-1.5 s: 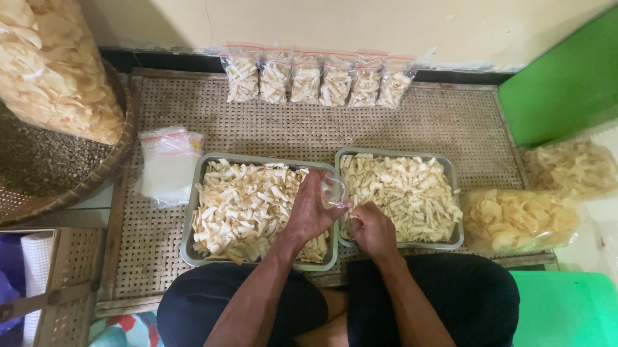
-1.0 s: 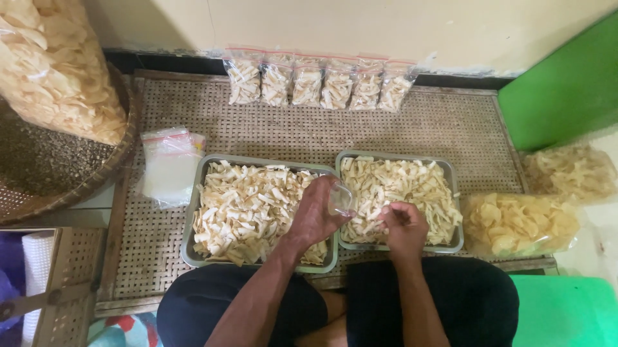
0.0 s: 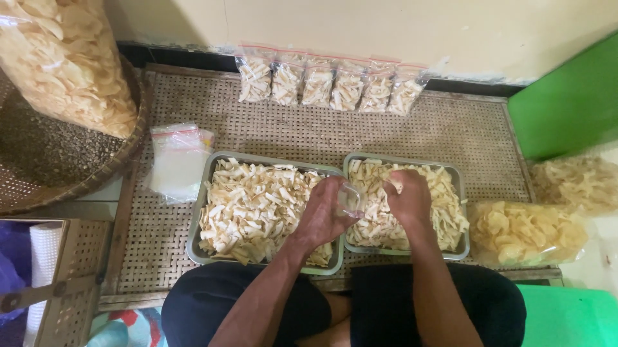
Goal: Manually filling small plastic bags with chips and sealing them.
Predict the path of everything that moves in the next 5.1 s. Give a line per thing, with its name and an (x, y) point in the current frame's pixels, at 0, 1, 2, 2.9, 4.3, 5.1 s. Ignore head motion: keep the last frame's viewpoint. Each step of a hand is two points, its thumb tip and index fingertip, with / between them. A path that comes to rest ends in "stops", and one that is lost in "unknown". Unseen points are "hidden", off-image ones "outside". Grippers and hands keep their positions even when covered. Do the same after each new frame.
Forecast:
small clear plastic zip bag: (349, 200) (349, 204) (348, 206) (336, 195) (344, 206) (344, 200)
pinch of pale chip sticks: (395, 185) (408, 192) (353, 201) hidden hidden hidden
pinch of pale chip sticks: hidden hidden hidden (376, 207) (353, 196) hidden
left hand: (361, 216)/(347, 186) (361, 221)/(346, 189) (360, 224)/(352, 188) (355, 206)/(335, 177) (356, 221)/(349, 191) (361, 219)/(352, 192)
right hand: (387, 185)/(392, 178) (406, 195)/(411, 182) (356, 201)/(354, 196) (371, 214)/(375, 207) (351, 201)/(358, 202) (345, 203)/(352, 197)

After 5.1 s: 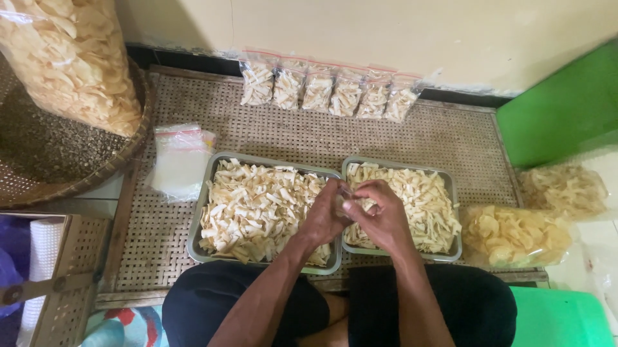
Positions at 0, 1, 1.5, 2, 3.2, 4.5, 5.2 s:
small clear plastic zip bag: (344, 200) (340, 197) (340, 201) (343, 204) (361, 218) (349, 205) (344, 207)
left hand: (361, 218)/(352, 192) (359, 197)/(343, 185) (360, 213)/(343, 189) (360, 219)/(347, 189) (368, 240)/(362, 211) (362, 226)/(359, 191) (362, 223)/(351, 199)
right hand: (346, 202)/(352, 197) (353, 231)/(351, 209) (358, 224)/(362, 222) (373, 220)/(378, 218) (378, 204)/(379, 211) (368, 231)/(366, 225) (365, 197)/(365, 190)

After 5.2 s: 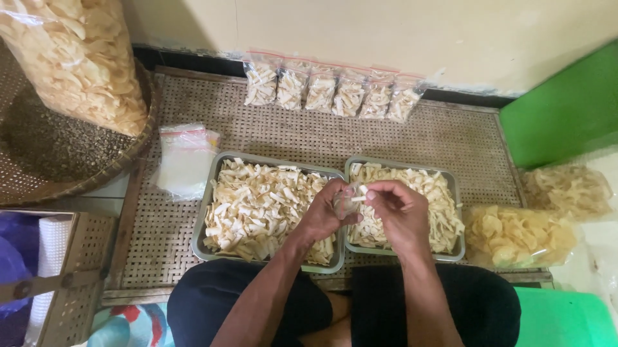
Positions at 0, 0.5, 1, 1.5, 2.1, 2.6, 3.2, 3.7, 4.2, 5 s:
small clear plastic zip bag: (347, 204) (348, 207) (358, 210) (360, 207) (344, 198) (345, 202) (345, 199) (348, 197) (352, 198) (352, 207)
left hand: (365, 221)/(354, 197) (369, 223)/(360, 198) (364, 215)/(359, 196) (353, 199)/(344, 176) (357, 215)/(347, 179) (365, 216)/(355, 196) (349, 186)/(352, 192) (358, 190)/(353, 190) (366, 194)/(359, 192) (359, 218)/(351, 200)
right hand: (368, 194)/(368, 187) (363, 204)/(353, 198) (375, 205)/(377, 209) (376, 192)/(367, 188) (355, 221)/(343, 191) (359, 226)/(335, 197) (370, 192)/(375, 179) (376, 197)/(374, 194) (363, 200)/(360, 188) (372, 210)/(372, 196)

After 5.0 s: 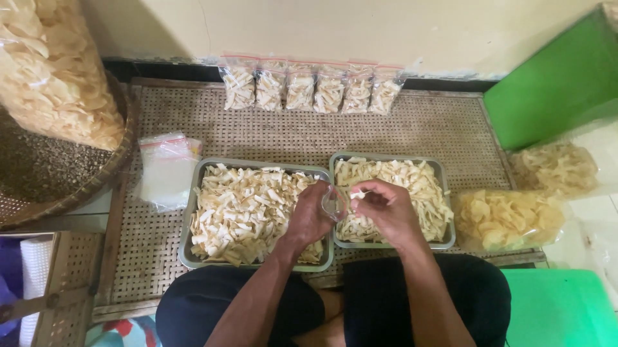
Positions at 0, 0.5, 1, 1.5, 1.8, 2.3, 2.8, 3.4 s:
pinch of pale chip sticks: (356, 196) (337, 195) hidden hidden hidden hidden hidden hidden
left hand: (343, 215)/(334, 198) (348, 212)/(335, 197) (336, 197)/(333, 196) (329, 187)/(330, 193) (344, 214)/(331, 198) stops
right hand: (353, 206)/(352, 192) (333, 202)/(335, 188) (353, 232)/(346, 209) (366, 211)/(365, 208) (375, 198)/(379, 193) (338, 198)/(336, 192) (357, 210)/(357, 199) (354, 223)/(352, 216)

